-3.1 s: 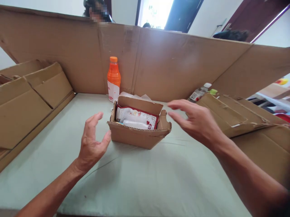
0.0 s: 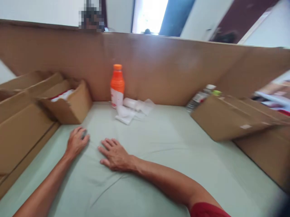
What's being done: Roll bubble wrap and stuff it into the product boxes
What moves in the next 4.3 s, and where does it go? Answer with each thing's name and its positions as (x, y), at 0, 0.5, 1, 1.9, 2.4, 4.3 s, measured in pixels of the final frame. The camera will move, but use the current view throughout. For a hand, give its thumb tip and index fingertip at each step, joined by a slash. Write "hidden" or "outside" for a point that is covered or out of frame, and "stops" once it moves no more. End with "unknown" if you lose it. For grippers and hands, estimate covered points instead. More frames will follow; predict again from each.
cardboard box with purple-and-white packs: (227, 118) (227, 118) (230, 121) (188, 159) (170, 145) hidden
left hand: (88, 134)/(88, 130) (142, 171)/(140, 157) outside (152, 182)/(141, 153) (143, 160)/(138, 145) unknown
right hand: (100, 163)/(99, 148) (150, 173)/(149, 170) (235, 114)/(241, 113) (231, 161)/(216, 154) (189, 155)/(178, 149) (183, 111)/(181, 114)

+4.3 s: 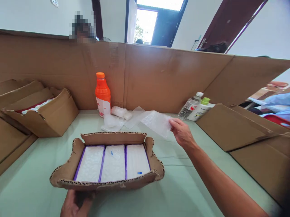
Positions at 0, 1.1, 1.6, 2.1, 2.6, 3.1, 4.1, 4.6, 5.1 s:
cardboard box with purple-and-white packs: hidden (127, 143) (124, 151) stops
bubble wrap sheet: (156, 122) (185, 160) (166, 168) outside outside outside (136, 120) (124, 132) (125, 133)
right hand: (168, 121)/(167, 124) (155, 163)/(153, 149) (185, 186)/(175, 182) outside outside/(138, 215) (175, 212)/(172, 201) (161, 133)/(151, 122) (132, 129)/(140, 141) (127, 126)/(137, 138)

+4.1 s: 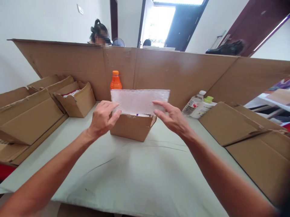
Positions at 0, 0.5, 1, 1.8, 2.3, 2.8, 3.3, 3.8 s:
cardboard box with purple-and-white packs: (131, 125) (131, 125) (131, 125) (137, 120) (96, 129) (54, 124) (51, 123) (51, 123)
bubble wrap sheet: (140, 101) (132, 111) (133, 112) (137, 112) (91, 123) (47, 118) (44, 117) hidden
left hand: (119, 112)/(119, 111) (125, 109)/(111, 115) (131, 104)/(127, 114) (121, 125)/(119, 116) (78, 163)/(68, 146) (56, 150)/(33, 142) (60, 152)/(46, 146) (90, 157)/(88, 147)
right hand: (156, 111)/(151, 106) (138, 110)/(143, 122) (134, 107)/(141, 118) (152, 129)/(152, 125) (113, 127)/(115, 119) (78, 128)/(82, 115) (75, 135)/(75, 128) (99, 172)/(98, 158)

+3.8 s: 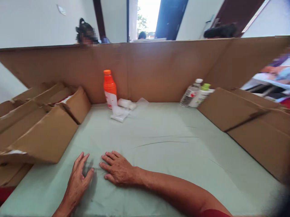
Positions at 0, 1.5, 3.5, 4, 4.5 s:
cardboard box with white product carton: (265, 143) (178, 145) (143, 126) (144, 127) (145, 128)
long bubble wrap strip: hidden hidden (135, 102) (137, 107) (142, 104)
left hand: (91, 165)/(89, 155) (125, 159)/(126, 143) (121, 146)/(118, 132) unknown
right hand: (103, 179)/(100, 165) (194, 147)/(193, 145) unknown

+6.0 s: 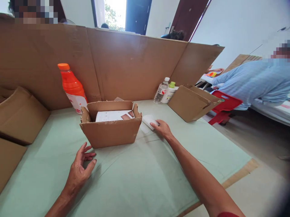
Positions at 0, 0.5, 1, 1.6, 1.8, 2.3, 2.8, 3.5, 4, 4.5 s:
long bubble wrap strip: (150, 122) (145, 146) (140, 177) (144, 176) (144, 180) (142, 186) (141, 183) (142, 174) (146, 176) (148, 171)
short bubble wrap piece: hidden hidden (147, 137) (152, 131) (171, 109) (151, 142) (144, 150) hidden hidden hidden
left hand: (94, 157)/(86, 142) (89, 156)/(80, 142) (123, 208)/(131, 187) (131, 208)/(139, 206) (131, 215)/(140, 213) (130, 216)/(139, 212) outside outside (133, 216)/outside (136, 212)/(143, 212)
right hand: (152, 122)/(154, 121) (156, 167)/(152, 163) (151, 169)/(147, 161) (165, 126)/(162, 129) (180, 100)/(176, 106) (151, 151)/(148, 154) (145, 172)/(147, 170) (150, 134)/(150, 130) (145, 161)/(141, 154) (146, 175)/(142, 166)

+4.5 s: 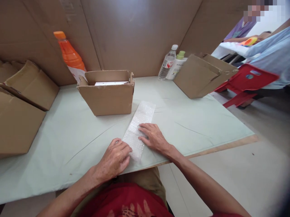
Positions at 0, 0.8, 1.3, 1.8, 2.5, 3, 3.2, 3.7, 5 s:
long bubble wrap strip: (139, 130) (135, 136) (142, 127) (143, 123) (137, 135) (135, 138) (136, 137) (132, 133) (123, 151)
left hand: (127, 155)/(131, 155) (124, 162)/(129, 162) (134, 129)/(137, 132) (133, 128)/(137, 123) (128, 141)/(133, 138) (127, 149)/(132, 143) (128, 140)/(132, 134) (124, 144)/(121, 133) (119, 156)/(122, 143)
right hand: (140, 136)/(137, 130) (135, 142)/(137, 143) (156, 130)/(151, 127) (142, 141)/(138, 138) (146, 150)/(141, 144) (141, 147)/(134, 143) (143, 143)/(140, 138) (137, 141)/(134, 136) (125, 149)/(129, 148)

